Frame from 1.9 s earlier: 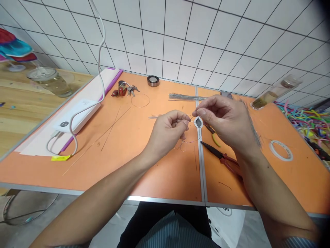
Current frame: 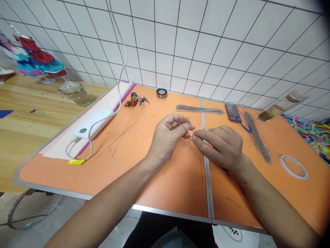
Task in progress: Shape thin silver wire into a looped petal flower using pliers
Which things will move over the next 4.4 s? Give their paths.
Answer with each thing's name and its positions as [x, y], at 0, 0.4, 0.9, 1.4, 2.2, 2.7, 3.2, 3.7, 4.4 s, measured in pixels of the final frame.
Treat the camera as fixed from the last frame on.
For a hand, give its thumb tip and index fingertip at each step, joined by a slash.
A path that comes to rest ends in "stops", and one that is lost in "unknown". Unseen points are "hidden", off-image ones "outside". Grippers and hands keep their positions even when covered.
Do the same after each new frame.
looped silver wire flower: [189, 138] [191, 139] [194, 143] [195, 145] [193, 136] [190, 134] [186, 136] [187, 135] [187, 141]
left hand: [193, 124]/[186, 122] [193, 124]/[186, 123] [197, 128]/[190, 127] [198, 129]/[191, 127] [191, 122]/[185, 121] [187, 120]/[182, 120] [190, 123]/[187, 122] [190, 122]/[187, 122] [191, 123]/[187, 125]
right hand: [198, 136]/[195, 144] [202, 133]/[197, 137] [208, 127]/[202, 134] [202, 128]/[198, 134] [201, 127]/[203, 121] [199, 128]/[197, 128] [194, 131]/[190, 130] [193, 132]/[190, 128] [201, 130]/[194, 133]

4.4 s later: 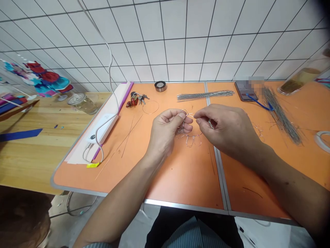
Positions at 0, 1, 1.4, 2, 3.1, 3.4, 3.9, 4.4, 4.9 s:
looped silver wire flower: [189, 132] [189, 128] [191, 126] [190, 127] [190, 124] [189, 123] [190, 128] stops
right hand: [203, 118]/[196, 122] [200, 123]/[202, 131] [202, 123]/[203, 130] [202, 122]/[201, 129] [201, 123]/[199, 130] [197, 124]/[197, 131] [203, 123]/[203, 128] [202, 125]/[203, 131] [200, 128]/[202, 133]

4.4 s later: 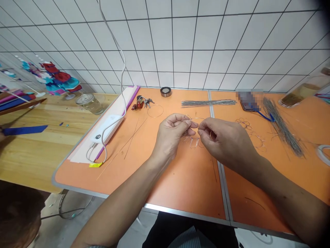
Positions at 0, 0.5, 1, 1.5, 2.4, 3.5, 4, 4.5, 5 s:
looped silver wire flower: [193, 134] [194, 135] [198, 137] stops
yellow-handled pliers: [255, 143] [255, 143] [255, 143] [239, 140] [247, 136] [220, 132] stops
left hand: [194, 120]/[188, 121] [197, 121]/[189, 122] [196, 125]/[192, 125] [198, 125]/[192, 124] [200, 124]/[193, 124] [202, 122]/[196, 124] stops
right hand: [206, 132]/[207, 137] [204, 134]/[206, 140] [258, 150]/[254, 153] [235, 144]/[235, 138] [238, 138]/[241, 138] [212, 134]/[220, 139] [211, 135]/[225, 142] [212, 135]/[224, 145] [211, 134]/[222, 144]

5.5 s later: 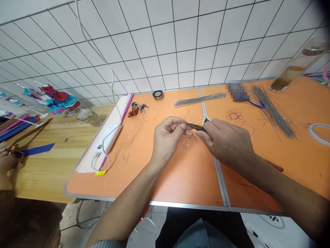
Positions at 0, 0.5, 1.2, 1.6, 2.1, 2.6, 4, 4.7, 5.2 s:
looped silver wire flower: [188, 135] [188, 136] [188, 136] [190, 138] [189, 137] [187, 132] [189, 139] [186, 142] [189, 143]
yellow-handled pliers: [200, 128] [201, 129] [201, 129] [216, 126] [204, 137] [198, 147] [197, 153] [199, 159] [197, 151]
left hand: [190, 122]/[186, 124] [190, 123]/[186, 125] [190, 123]/[186, 125] [189, 124]/[185, 125] [189, 122]/[183, 123] [190, 123]/[183, 123] [190, 126]/[188, 126] [192, 128]/[191, 130] [197, 133]/[194, 136]
right hand: [198, 130]/[210, 136] [198, 131]/[212, 137] [198, 131]/[211, 136] [203, 128]/[208, 130] [199, 135]/[203, 139] [201, 140]/[199, 144] [202, 144]/[196, 146] [198, 145]/[193, 151] [196, 141]/[189, 147]

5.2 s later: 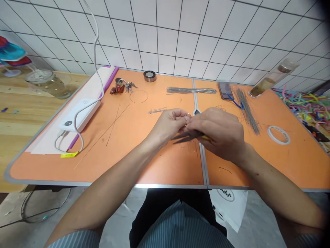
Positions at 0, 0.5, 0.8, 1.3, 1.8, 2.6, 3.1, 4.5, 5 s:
yellow-handled pliers: [195, 135] [203, 122] [239, 115] [224, 132] [227, 132] [234, 132] stops
right hand: [195, 126]/[186, 132] [194, 119]/[187, 116] [230, 114]/[225, 116] [223, 131]/[225, 128] [200, 110]/[193, 114] [193, 119]/[192, 126] [194, 116]/[192, 120] [190, 120]/[190, 127] [199, 111]/[196, 117]

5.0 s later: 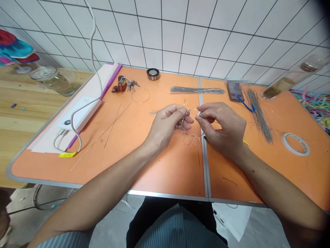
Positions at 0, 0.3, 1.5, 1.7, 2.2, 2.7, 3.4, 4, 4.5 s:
looped silver wire flower: [189, 128] [190, 128] [188, 119] [188, 119] [187, 118] [186, 118] [187, 124] [191, 129] [189, 130]
left hand: [190, 108]/[188, 115] [191, 109]/[190, 114] [188, 105]/[188, 109] [189, 107]/[188, 110] [190, 108]/[187, 112] [187, 109]/[187, 113] [189, 113]/[188, 119] [195, 119]/[190, 129] [197, 122]/[192, 127]
right hand: [202, 115]/[199, 122] [204, 116]/[199, 122] [192, 118]/[190, 118] [191, 116]/[187, 118] [191, 116]/[190, 121] [188, 118]/[189, 122] [193, 119]/[187, 122] [194, 115]/[196, 116] [197, 116]/[196, 121]

